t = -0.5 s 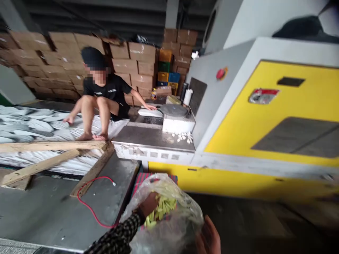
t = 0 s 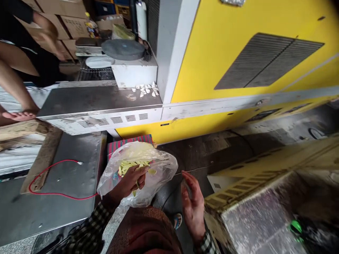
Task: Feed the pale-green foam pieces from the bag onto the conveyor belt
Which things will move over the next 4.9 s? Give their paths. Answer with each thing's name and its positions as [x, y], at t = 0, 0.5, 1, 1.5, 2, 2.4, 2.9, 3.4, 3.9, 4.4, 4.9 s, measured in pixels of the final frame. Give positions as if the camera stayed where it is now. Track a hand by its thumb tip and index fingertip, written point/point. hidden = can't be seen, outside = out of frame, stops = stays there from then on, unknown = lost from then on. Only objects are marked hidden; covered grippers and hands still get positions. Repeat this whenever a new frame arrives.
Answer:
handful of pale-green foam pieces: [139, 176] [207, 216] outside outside outside outside outside outside outside outside outside
left hand: [149, 169]/[143, 178] [221, 217]/[213, 219] outside outside outside outside outside outside outside outside outside
right hand: [183, 187]/[182, 176] [227, 236]/[221, 231] outside outside outside outside outside outside outside outside outside

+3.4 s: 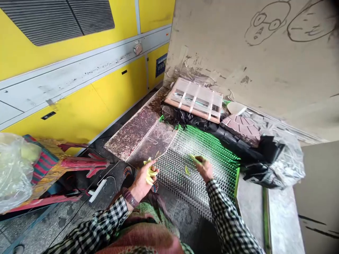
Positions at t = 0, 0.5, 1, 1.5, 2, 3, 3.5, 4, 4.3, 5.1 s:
handful of pale-green foam pieces: [151, 174] [155, 174] [165, 174] [168, 177] [166, 178] [171, 185] [160, 178] [163, 168] [159, 166] [170, 174]
pale-green foam piece: [194, 159] [200, 146] [200, 146] hidden hidden hidden hidden hidden hidden hidden
pale-green foam piece: [187, 170] [196, 160] [202, 149] [202, 149] [202, 149] hidden hidden hidden hidden hidden
pale-green foam piece: hidden hidden hidden [180, 179] [194, 176] [207, 145] [207, 145] hidden hidden hidden
pale-green foam piece: hidden hidden hidden hidden hidden hidden [188, 181] [189, 163] stops
pale-green foam piece: hidden hidden hidden hidden hidden hidden hidden hidden [169, 165] [187, 164]
left hand: [154, 162]/[155, 162] [160, 162]/[161, 162] [174, 173]/[169, 175] [175, 177]/[171, 176] [176, 180]/[173, 176] [179, 188]/[174, 193] [164, 165]/[166, 167] [164, 158]/[165, 156] [160, 158]/[159, 158] [177, 169]/[174, 171]
right hand: [194, 155]/[194, 158] [193, 157]/[191, 159] [186, 163]/[184, 165] [181, 176]/[179, 178] [192, 182]/[191, 179] [180, 184]/[177, 185] [191, 183]/[187, 181] [165, 175]/[165, 173] [173, 171]/[172, 174] [182, 174]/[181, 178]

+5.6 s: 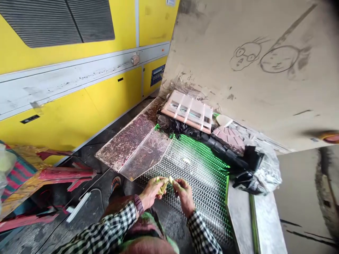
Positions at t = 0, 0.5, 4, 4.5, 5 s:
handful of pale-green foam pieces: [163, 184] [161, 183] hidden hidden [151, 185]
pale-green foam piece: [172, 181] [183, 168] hidden hidden hidden
right hand: [174, 178]/[174, 184] [167, 183]/[167, 184] unknown

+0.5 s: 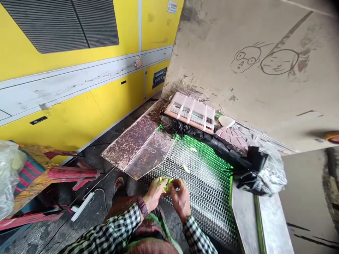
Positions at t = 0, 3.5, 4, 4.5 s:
handful of pale-green foam pieces: [165, 184] hidden hidden [154, 186]

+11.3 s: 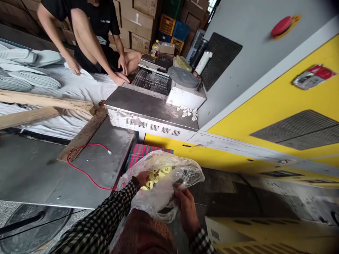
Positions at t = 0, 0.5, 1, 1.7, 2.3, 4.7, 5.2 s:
handful of pale-green foam pieces: hidden hidden [151, 180] outside outside hidden hidden
left hand: [162, 167]/[162, 167] [158, 167]/[157, 168] [162, 170]/[160, 172] outside outside unknown
right hand: [177, 189]/[174, 184] [180, 196]/[181, 185] [188, 211]/[191, 202] outside outside unknown

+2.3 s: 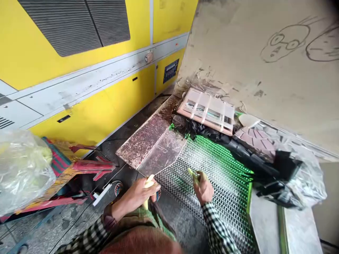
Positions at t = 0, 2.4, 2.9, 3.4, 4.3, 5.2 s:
handful of pale-green foam pieces: [148, 187] hidden hidden [147, 190] [169, 184] [175, 179]
pale-green foam piece: hidden hidden hidden [188, 174] [204, 154] hidden
pale-green foam piece: hidden hidden hidden hidden [197, 182] [208, 156]

